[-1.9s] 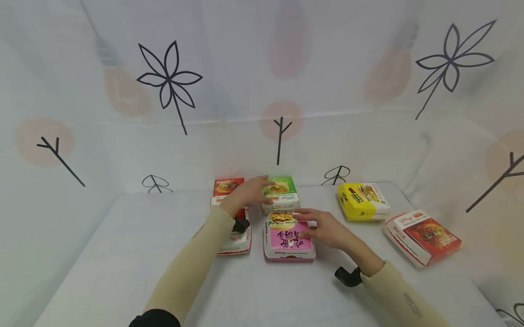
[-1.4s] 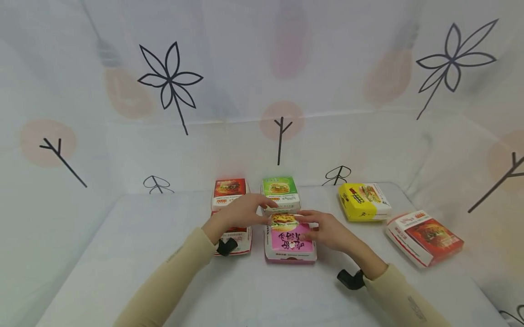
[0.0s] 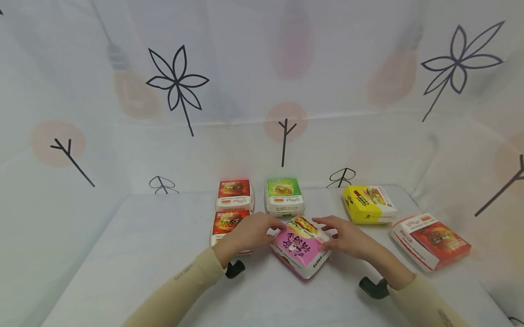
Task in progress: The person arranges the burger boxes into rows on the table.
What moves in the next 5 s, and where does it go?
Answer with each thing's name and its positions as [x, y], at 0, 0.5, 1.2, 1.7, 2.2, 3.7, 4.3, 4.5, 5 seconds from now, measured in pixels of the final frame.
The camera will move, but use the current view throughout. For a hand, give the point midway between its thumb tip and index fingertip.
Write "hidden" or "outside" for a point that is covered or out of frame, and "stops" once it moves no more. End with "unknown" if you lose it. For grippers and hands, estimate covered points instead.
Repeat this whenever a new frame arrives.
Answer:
pink burger box: [300, 246] [303, 246] [302, 246] [301, 245] [296, 243] [293, 241] [292, 239] stops
right hand: [322, 234] [317, 237] [314, 241] [316, 242] [324, 242] [313, 246] [311, 244] stops

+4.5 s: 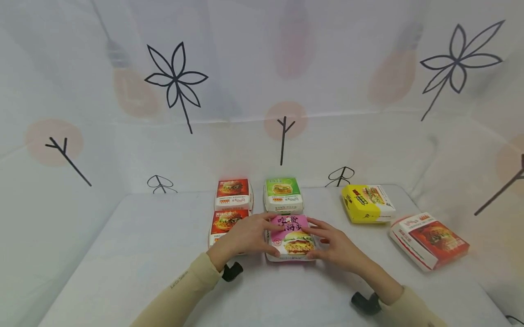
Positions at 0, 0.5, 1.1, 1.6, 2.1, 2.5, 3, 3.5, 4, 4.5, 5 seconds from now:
yellow burger box: [368, 203] [368, 203] [368, 203] [368, 203] [368, 203] [367, 203] [355, 203] [342, 198] [335, 197] stops
left hand: [290, 243] [289, 242] [289, 243] [288, 243] [289, 243] [289, 242] [288, 242] [288, 233] [312, 205] [328, 195] [331, 203]
right hand: [310, 242] [309, 241] [325, 229] [373, 187] [381, 188] [380, 194] [369, 194] [356, 189] [348, 187] [341, 187] [346, 188]

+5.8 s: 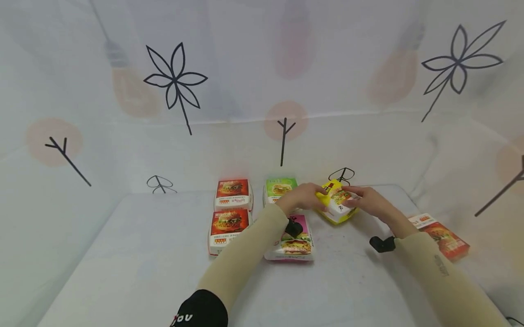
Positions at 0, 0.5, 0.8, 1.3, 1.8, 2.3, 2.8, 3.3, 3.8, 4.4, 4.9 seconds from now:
red and white burger box: [430, 240] [430, 240] [430, 240] [430, 240] [430, 240] [430, 240] [430, 240] [429, 242] [421, 243] [385, 245] [367, 242]
right hand: [350, 196] [349, 196] [349, 197] [351, 201] [352, 201] [355, 200] [397, 200] [432, 221] [427, 224] [398, 226] [383, 228]

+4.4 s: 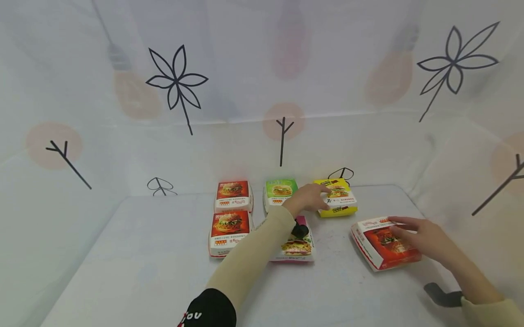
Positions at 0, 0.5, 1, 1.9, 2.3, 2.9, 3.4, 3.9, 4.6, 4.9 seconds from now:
red and white burger box: [386, 243] [367, 242] [359, 239] [358, 239] [357, 238] [356, 241] [354, 242] [356, 244] stops
right hand: [399, 226] [384, 228] [375, 226] [373, 226] [373, 226] [374, 228] [381, 231] [376, 237] [379, 237] [385, 242]

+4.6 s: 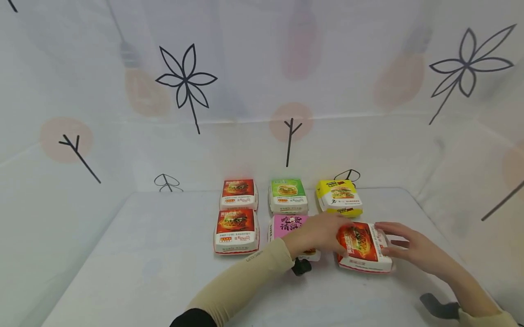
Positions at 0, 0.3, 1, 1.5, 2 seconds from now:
right hand: [384, 239] [390, 244] [386, 249] [386, 255] [381, 251]

